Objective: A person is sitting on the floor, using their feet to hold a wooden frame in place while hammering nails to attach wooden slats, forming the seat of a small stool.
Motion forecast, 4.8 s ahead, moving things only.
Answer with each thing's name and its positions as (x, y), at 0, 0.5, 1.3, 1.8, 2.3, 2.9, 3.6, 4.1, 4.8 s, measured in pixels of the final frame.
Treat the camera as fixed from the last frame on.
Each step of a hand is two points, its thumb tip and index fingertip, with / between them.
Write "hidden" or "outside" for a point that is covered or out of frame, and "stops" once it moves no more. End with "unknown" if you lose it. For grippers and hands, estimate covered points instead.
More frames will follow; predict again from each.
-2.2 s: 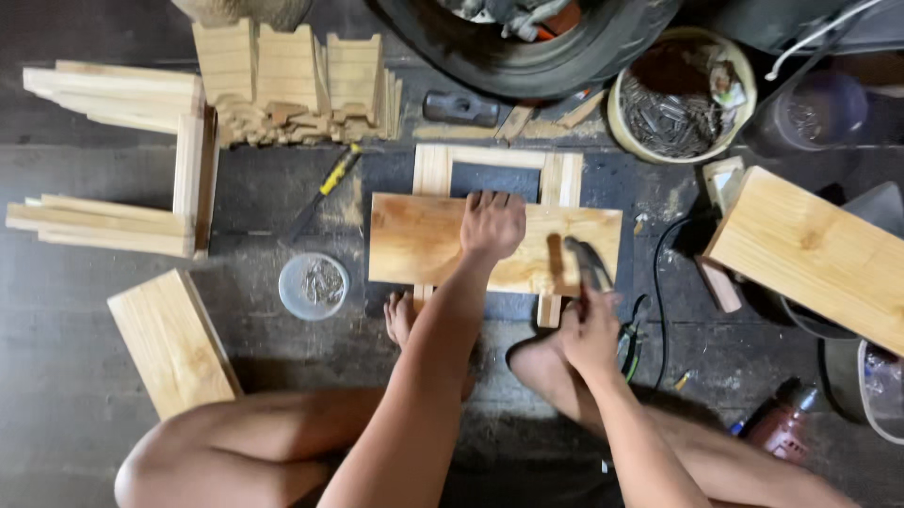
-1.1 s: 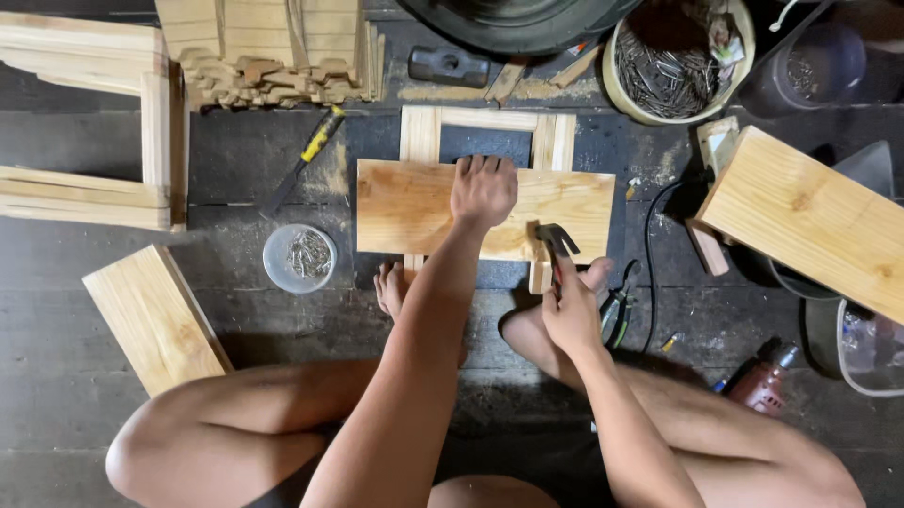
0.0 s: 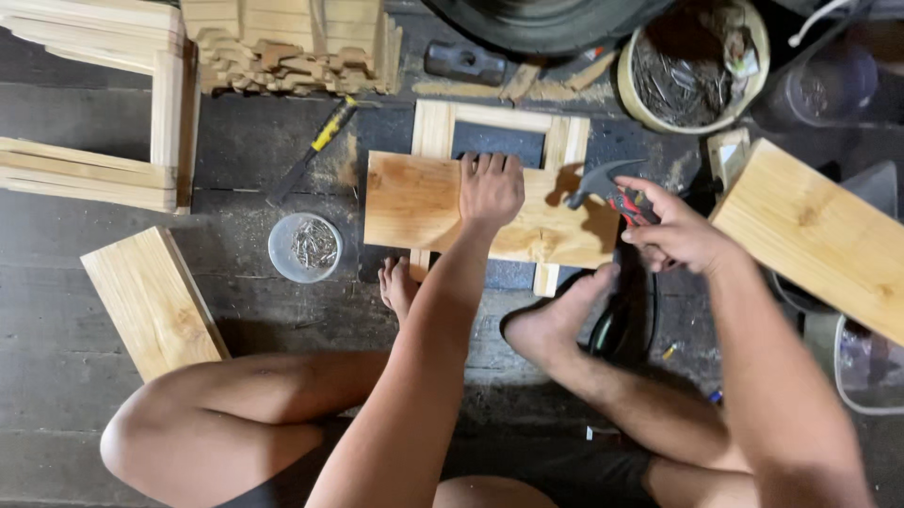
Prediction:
claw hammer with red and black handle: (619, 198) (583, 173) (591, 197) (498, 296) (531, 273) (521, 276) (589, 281) (568, 265) (581, 268)
right hand: (627, 242)/(620, 181) (610, 204)/(581, 162) (609, 234)/(589, 185) (512, 324)/(503, 295) (521, 310)/(538, 271) (513, 313)/(530, 279) (560, 300)/(598, 264) (551, 295)/(565, 259) (556, 292)/(570, 266)

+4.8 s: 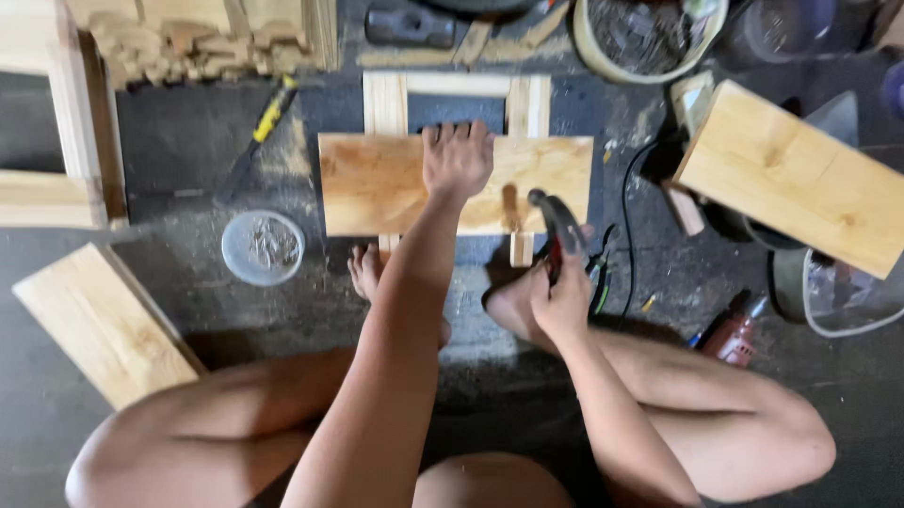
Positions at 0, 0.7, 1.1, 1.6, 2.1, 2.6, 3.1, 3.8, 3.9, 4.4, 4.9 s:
claw hammer with red and black handle: (558, 240) (553, 229) (572, 245) (541, 270) (548, 279) (517, 259) (503, 245) (523, 258) (537, 265) (540, 270) (522, 255)
left hand: (495, 135)/(481, 138) (493, 143)/(481, 138) (493, 143)/(480, 142) (509, 150)/(493, 143) stops
right hand: (535, 267)/(546, 239) (541, 272)/(554, 225) (549, 268)/(575, 241) (517, 277)/(528, 283) (510, 279)/(528, 277) (484, 271)/(493, 275) (478, 264)/(489, 259) (496, 268)/(508, 267) (507, 268)/(524, 268) (508, 269)/(526, 271) (494, 265)/(507, 264)

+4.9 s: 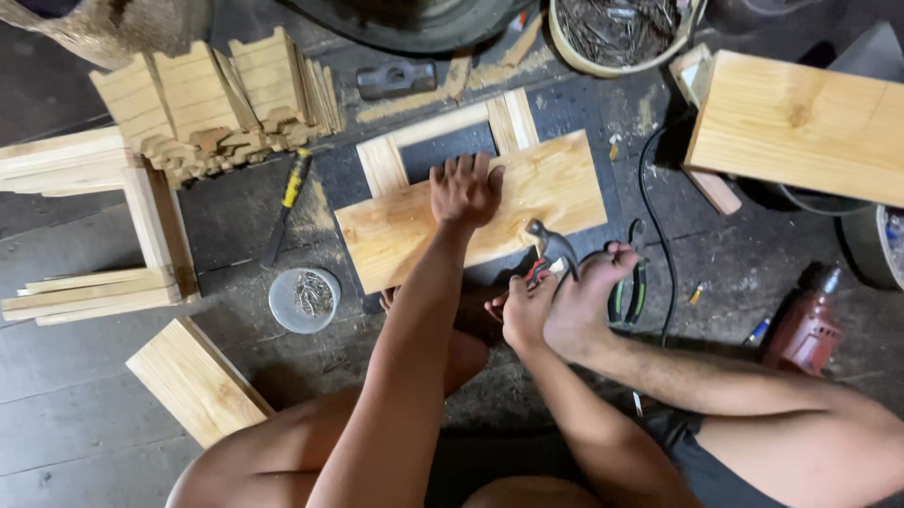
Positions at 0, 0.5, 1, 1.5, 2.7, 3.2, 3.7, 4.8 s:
claw hammer with red and black handle: (542, 262) (546, 264) (527, 248) (542, 259) (555, 255) (579, 244) (572, 242) (575, 259)
left hand: (503, 169)/(484, 168) (503, 167)/(481, 169) (502, 167)/(482, 170) (503, 167)/(482, 170) (503, 169)/(480, 171) (502, 167)/(484, 169) (507, 163)/(496, 156) (506, 167)/(494, 152)
right hand: (516, 277)/(530, 274) (520, 279)/(534, 272) (505, 267)/(520, 261) (521, 276)/(530, 272) (533, 270)/(542, 266) (564, 272)/(584, 241) (583, 271)/(571, 257) (574, 288)/(566, 261)

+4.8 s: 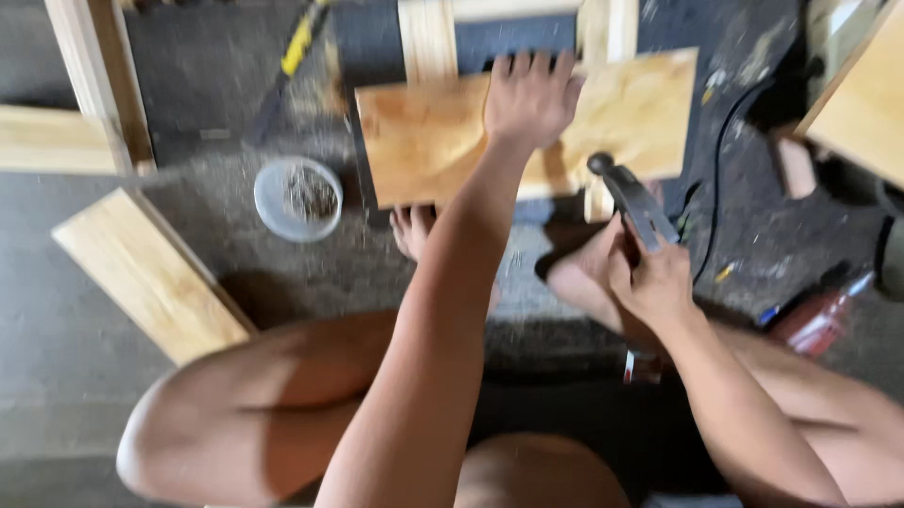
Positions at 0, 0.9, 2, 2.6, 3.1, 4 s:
claw hammer with red and black handle: (634, 214) (613, 187) (634, 187) (618, 192) (606, 184) (639, 181)
right hand: (623, 246)/(624, 215) (606, 217)/(612, 203) (607, 221)/(616, 223) (596, 222)/(598, 221) (596, 212)/(600, 203) (607, 193)/(608, 158)

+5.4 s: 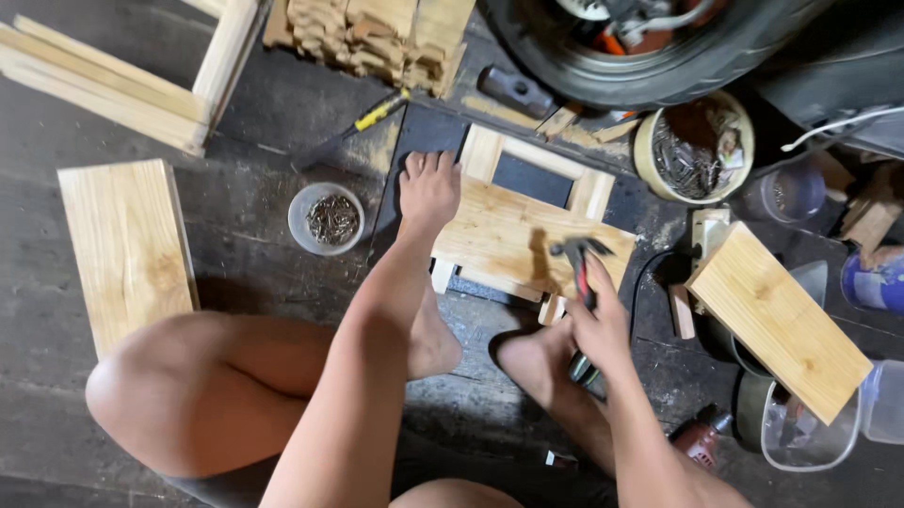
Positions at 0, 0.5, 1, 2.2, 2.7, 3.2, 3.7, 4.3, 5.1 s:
claw hammer with red and black handle: (581, 268) (516, 200) (508, 205) (542, 222) (526, 223) (508, 208) (507, 211) (508, 280) (508, 229)
right hand: (565, 299)/(585, 248) (507, 237)/(515, 192) (502, 236)/(506, 193) (509, 237)/(541, 217) (502, 237)/(521, 227) (501, 237)/(506, 204) (504, 237)/(508, 207) (492, 302)/(521, 280) (493, 263)/(504, 237)

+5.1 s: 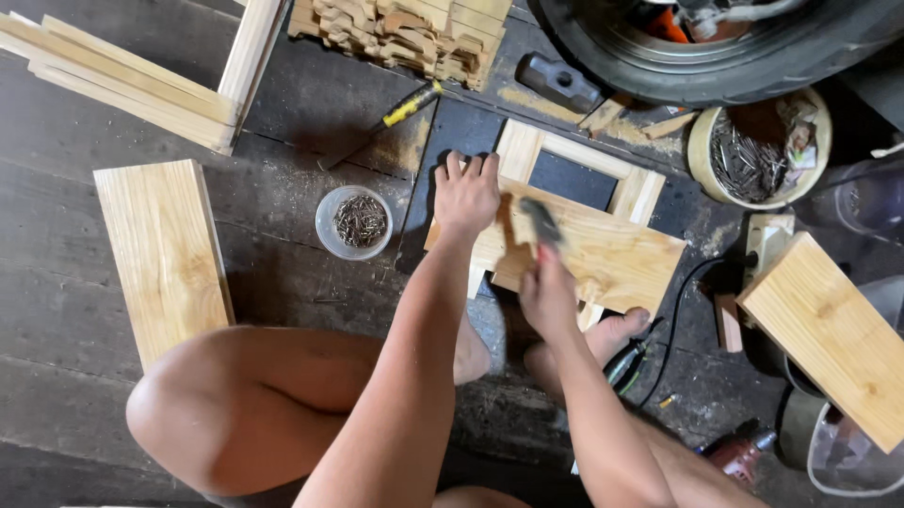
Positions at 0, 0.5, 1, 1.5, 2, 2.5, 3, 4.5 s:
claw hammer with red and black handle: (542, 237) (576, 263) (555, 270) (546, 248) (548, 252) (533, 249) (550, 262) (540, 260)
left hand: (490, 176)/(492, 160) (488, 175)/(490, 162) (486, 184)/(486, 170) (489, 173)/(488, 164) (491, 172)/(489, 163) (491, 175)/(487, 165) (519, 187)/(492, 157) (509, 190)/(493, 161)
right hand: (526, 273)/(537, 245) (547, 273)/(554, 272) (537, 284)/(539, 290) (526, 270)/(548, 245) (525, 275)/(540, 258) (522, 282)/(537, 248) (529, 287)/(549, 255) (526, 287)/(541, 257)

